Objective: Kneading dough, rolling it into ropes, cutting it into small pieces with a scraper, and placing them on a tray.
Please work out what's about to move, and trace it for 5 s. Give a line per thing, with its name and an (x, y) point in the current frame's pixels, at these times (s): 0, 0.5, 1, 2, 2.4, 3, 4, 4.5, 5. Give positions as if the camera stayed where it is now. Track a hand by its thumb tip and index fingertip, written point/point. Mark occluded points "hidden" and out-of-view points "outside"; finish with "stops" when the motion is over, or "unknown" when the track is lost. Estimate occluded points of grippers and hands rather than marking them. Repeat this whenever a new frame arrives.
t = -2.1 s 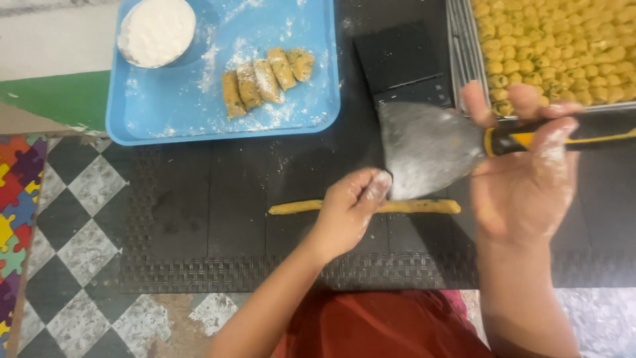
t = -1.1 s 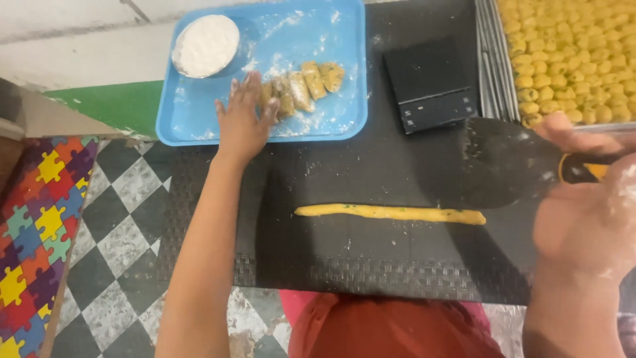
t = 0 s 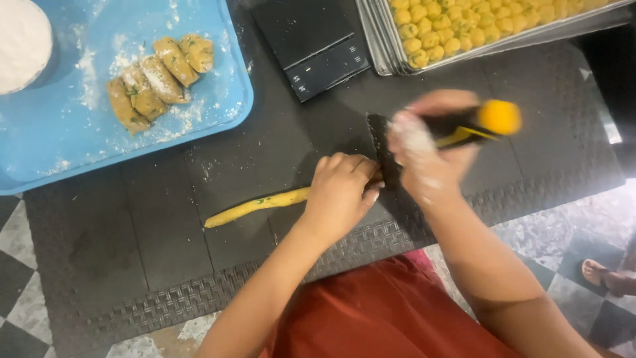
metal scraper with black and yellow handle: (437, 134) (409, 110) (395, 99) (312, 126) (309, 112) (247, 185) (197, 120) (165, 164) (202, 162)
yellow dough rope: (296, 197) (287, 198) (273, 201) (255, 208) (251, 209) (239, 220) hidden hidden hidden
left hand: (379, 186)/(376, 177) (353, 190)/(356, 181) (326, 200)/(328, 171) (297, 217)/(293, 195) (274, 224)/(270, 204) (233, 241)/(228, 225) (214, 250)/(204, 230) (210, 235)/(208, 219) (217, 231)/(214, 215)
right hand: (396, 115)/(419, 110) (364, 100)/(380, 90) (341, 89)/(348, 79) (253, 132)/(263, 125) (241, 115)/(250, 115) (170, 206)/(185, 198) (80, 174)/(96, 164) (159, 200)/(136, 162) outside

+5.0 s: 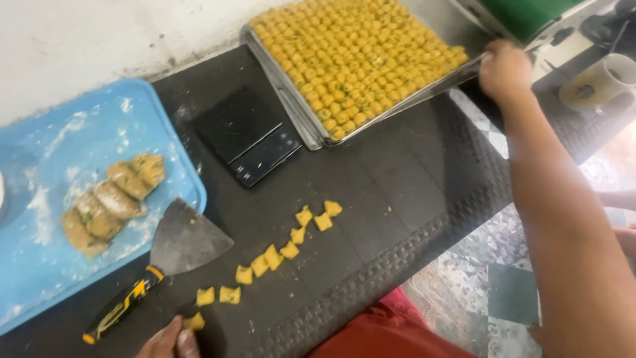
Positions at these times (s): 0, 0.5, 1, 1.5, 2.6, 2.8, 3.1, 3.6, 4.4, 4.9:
metal tray of dough balls: (363, 55) (362, 63) (365, 61) (393, 107) (367, 119) (362, 118) (348, 107) (371, 46) (359, 49) (359, 49)
black digital scale: (247, 137) (247, 137) (247, 137) (247, 137) (247, 137) (247, 137) (247, 137) (247, 137) (249, 139) (246, 170)
left hand: (187, 331)/(182, 315) (213, 330)/(204, 303) (330, 156)/(332, 155) (308, 160)/(300, 168) (218, 315)/(227, 304) (237, 338)/(241, 305) (247, 341)/(251, 309) outside/(237, 341) outside (187, 342)/(171, 317)
right hand: (487, 58)/(485, 53) (503, 44)/(509, 51) (510, 67)/(511, 64) (505, 208)/(495, 193) (447, 185)/(447, 177) (435, 197)/(424, 200) (382, 191)/(375, 189) (368, 121)/(369, 127) (210, 119)/(218, 99) (245, 179)/(230, 157)

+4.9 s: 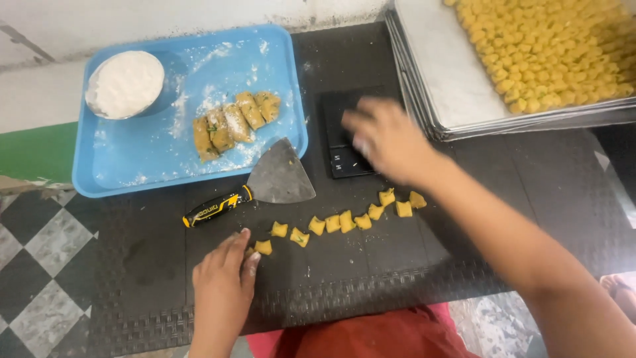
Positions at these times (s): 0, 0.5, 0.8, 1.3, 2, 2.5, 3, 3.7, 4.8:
small yellow dough piece: (263, 247) (267, 246) (291, 237) (407, 122) (378, 116) (358, 112) stops
tiny yellow dough piece: (248, 253) hidden hidden hidden (324, 150) (331, 158) (332, 158) (334, 157) hidden
left hand: (255, 260)/(249, 234) (261, 259)/(262, 240) (286, 249)/(284, 236) (341, 166)/(346, 155) (328, 163)/(325, 144) (329, 164)/(329, 151) (340, 175)/(339, 164) (329, 162)/(331, 153) (285, 243)/(281, 220)
right hand: (353, 140)/(347, 116) (344, 180)/(341, 152) (341, 213)/(331, 191) (396, 129)/(396, 110) (396, 124)/(394, 116) (364, 123)/(357, 112) (344, 169)/(340, 162) (368, 136)/(365, 127) (353, 122)/(366, 120)

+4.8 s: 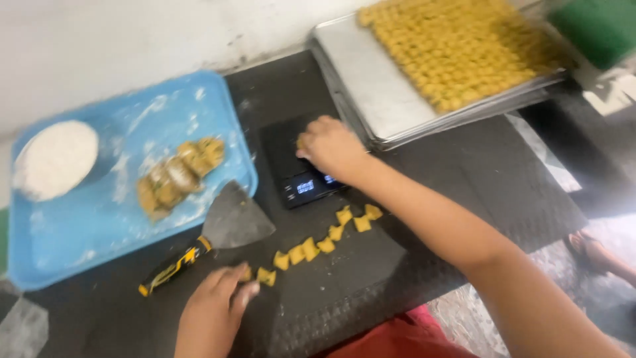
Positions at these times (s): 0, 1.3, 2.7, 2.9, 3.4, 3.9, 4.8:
small yellow dough piece: (244, 273) (310, 154) (297, 251) (302, 255) (307, 149) stops
small yellow dough piece: (301, 145) (428, 108) (432, 112) stops
small herb-flecked dough piece: (266, 276) (266, 276) hidden hidden (268, 279) (257, 271) (297, 151)
left hand: (254, 287)/(246, 264) (301, 154)/(306, 142) (290, 271)/(288, 263) (297, 272)/(297, 265) (272, 290)/(263, 267) (255, 282)/(256, 266) (280, 160)/(298, 140)
right hand: (297, 152)/(309, 148) (430, 109)/(428, 100) (296, 272)/(284, 257) (309, 262)/(297, 257) (312, 139)/(303, 133) (329, 128)/(316, 115) (410, 107)/(417, 98)

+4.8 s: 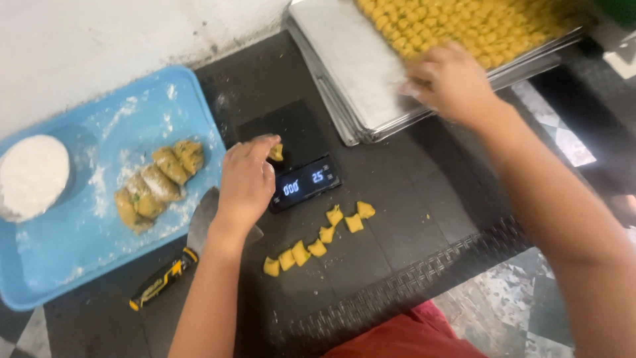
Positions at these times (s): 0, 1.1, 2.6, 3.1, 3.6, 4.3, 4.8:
small herb-flecked dough piece: (276, 152) (319, 126) hidden hidden hidden hidden hidden
small yellow dough piece: (271, 266) (247, 219) (279, 141) hidden hidden hidden hidden
small yellow dough piece: (286, 260) (286, 260) (248, 280) (279, 150) (270, 156) stops
small yellow dough piece: (300, 254) (300, 254) (300, 254) (300, 254) (298, 268) hidden hidden
left hand: (259, 165)/(276, 140) (257, 229)/(251, 207) (256, 292)/(250, 269) (292, 186)/(291, 162) (299, 283)/(298, 262) (280, 294)/(280, 280) (265, 293)/(281, 288)
right hand: (400, 90)/(407, 79) (307, 143)/(306, 126) (283, 146)/(268, 137) (372, 53)/(375, 46) (401, 64)/(397, 67) (277, 311)/(259, 298) (273, 165)/(271, 151)

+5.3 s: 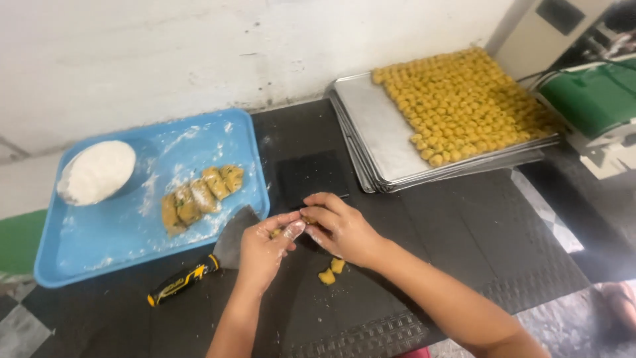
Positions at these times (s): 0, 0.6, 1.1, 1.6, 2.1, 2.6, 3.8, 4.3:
small yellow dough piece: (307, 219) (312, 232) (317, 209) (322, 188) hidden hidden hidden hidden
small yellow dough piece: (276, 234) (277, 241) (266, 233) (265, 233) (265, 234) (294, 218) (312, 185) (312, 185)
left hand: (301, 227)/(296, 216) (298, 237)/(300, 232) (265, 221)/(273, 218) (238, 212)/(259, 244) (262, 221)/(273, 220) (299, 231)/(293, 211) (275, 221)/(271, 211) (283, 224)/(277, 211)
right hand: (308, 229)/(304, 214) (306, 240)/(300, 226) (326, 179)/(329, 185) (331, 167)/(327, 160) (379, 150)/(380, 143) (383, 142)/(384, 139) (319, 176)/(312, 160) (327, 172)/(319, 165)

